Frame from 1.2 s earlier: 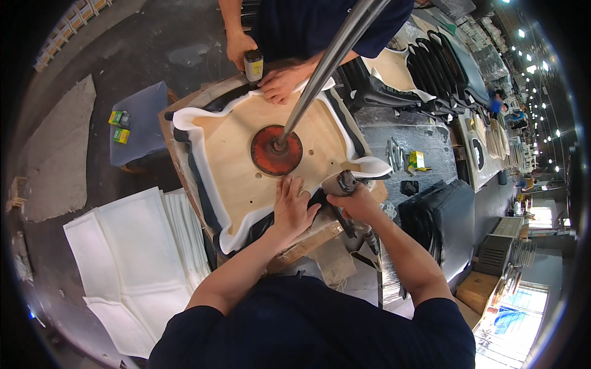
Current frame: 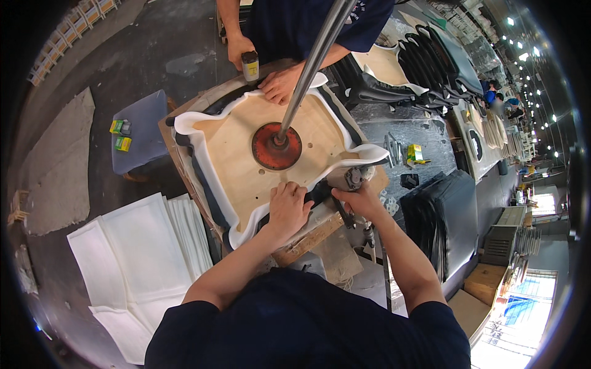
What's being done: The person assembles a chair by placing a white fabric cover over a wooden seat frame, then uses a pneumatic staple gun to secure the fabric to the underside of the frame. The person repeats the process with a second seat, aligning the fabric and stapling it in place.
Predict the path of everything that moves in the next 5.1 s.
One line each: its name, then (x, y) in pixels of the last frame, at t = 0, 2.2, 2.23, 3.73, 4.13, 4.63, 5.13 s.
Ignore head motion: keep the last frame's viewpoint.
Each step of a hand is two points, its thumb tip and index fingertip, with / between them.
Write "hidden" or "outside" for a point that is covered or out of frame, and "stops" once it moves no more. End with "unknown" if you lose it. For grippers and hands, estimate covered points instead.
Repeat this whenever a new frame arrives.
grey pneumatic staple gun: (349, 181) (340, 195) (340, 196) (332, 197) (329, 193) stops
left hand: (311, 203)/(306, 193) (311, 199)/(306, 197) (311, 198)/(306, 197) (307, 194)/(303, 190) (304, 200)/(294, 181) (305, 205)/(288, 176) (299, 204)/(288, 176)
right hand: (332, 191)/(337, 190) (327, 205)/(332, 203) (327, 207)/(331, 204) (320, 208)/(326, 205) (316, 204)/(325, 203) (315, 211)/(321, 210) (314, 208)/(320, 208)

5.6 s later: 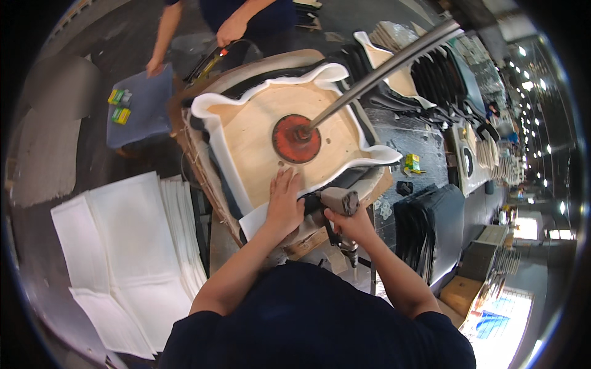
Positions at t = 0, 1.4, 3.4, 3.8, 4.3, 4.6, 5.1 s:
grey pneumatic staple gun: (339, 203) hidden hidden hidden (405, 233) (356, 216) (331, 208)
left hand: (303, 202)/(301, 177) (314, 232)/(321, 207) unknown
right hand: (325, 213)/(330, 205) (340, 275)/(346, 273) (361, 234)/(368, 233) (363, 239)/(367, 238) (401, 230)/(403, 227) (347, 219)/(350, 217) (318, 216)/(323, 212)

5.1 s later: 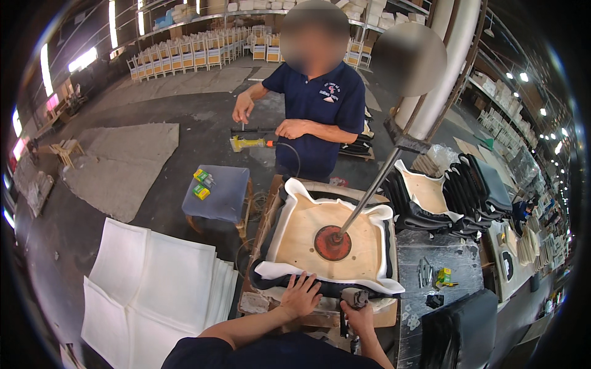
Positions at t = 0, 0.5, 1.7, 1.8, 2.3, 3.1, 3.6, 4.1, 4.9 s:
right hand: (340, 304)/(346, 303) (345, 303)/(350, 297) stops

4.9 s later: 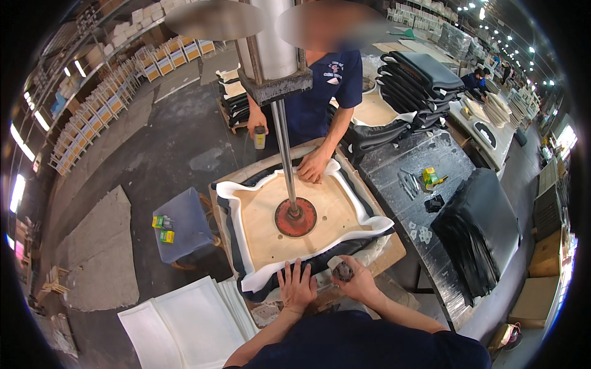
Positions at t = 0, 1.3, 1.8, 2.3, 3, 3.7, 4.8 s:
grey pneumatic staple gun: (341, 270) (416, 234) (383, 263) (379, 266) (376, 247) (366, 240) (360, 240)
left hand: (314, 277)/(309, 264) (309, 292)/(299, 282) (313, 279)/(306, 279) (349, 262)/(346, 259) (349, 250)/(344, 252) (350, 253)/(346, 255) (316, 287)/(310, 287)
right hand: (332, 279)/(340, 257) (403, 248)/(403, 229) (373, 274)/(375, 253) (368, 273)/(373, 254) (367, 257)/(369, 254) (357, 252)/(365, 252) (349, 252)/(358, 252)

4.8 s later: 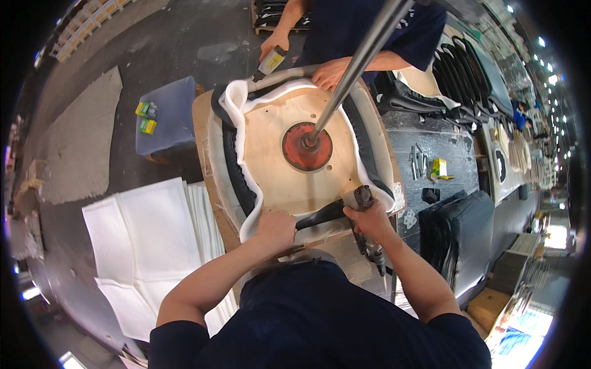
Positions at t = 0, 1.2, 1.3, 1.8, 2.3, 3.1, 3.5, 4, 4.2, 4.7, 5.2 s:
grey pneumatic staple gun: (360, 200) (362, 209) (360, 213) (331, 232) (324, 224) (367, 227) (366, 210) (363, 209) (364, 209) (364, 205) (358, 206)
left hand: (294, 230)/(288, 228) (303, 228)/(295, 225) (303, 228)/(295, 225) (303, 223)/(297, 223) (304, 222)/(299, 223) (338, 215)/(332, 203) (341, 205)/(337, 202) (341, 205)/(339, 203) (340, 204)/(339, 203) (338, 208)/(334, 204) (339, 207)/(334, 202)
right hand: (344, 209)/(352, 211) (347, 218)/(356, 217) (345, 221)/(352, 220) (314, 243)/(325, 226) (309, 235)/(317, 232) (351, 231)/(355, 230) (352, 215)/(357, 218) (350, 216)/(356, 216) (351, 217)/(357, 215) (350, 213)/(357, 214) (345, 213)/(354, 212)

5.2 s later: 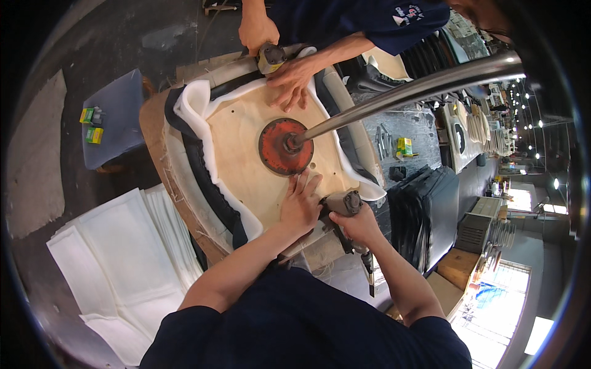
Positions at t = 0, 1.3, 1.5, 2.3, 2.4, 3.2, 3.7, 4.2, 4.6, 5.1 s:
grey pneumatic staple gun: (343, 206) (343, 206) (340, 211) (334, 211) (334, 211) (334, 213) (329, 215) (325, 217) (333, 227) (350, 253)
left hand: (321, 207)/(315, 202) (312, 209)/(309, 205) (312, 209)/(309, 205) (309, 210)/(306, 203) (307, 211)/(304, 205) (305, 221)/(292, 184) (304, 217)/(295, 181) (299, 217)/(289, 179) (289, 233)/(289, 202) (292, 245)/(305, 223)
right hand: (331, 215)/(337, 212) (329, 217)/(335, 215) (328, 221)/(333, 217) (320, 223)/(328, 221) (320, 221)/(327, 221) (320, 226)/(326, 225) (317, 227)/(322, 223) (312, 229)/(318, 227) (319, 238)/(324, 234) (336, 257)/(342, 243)

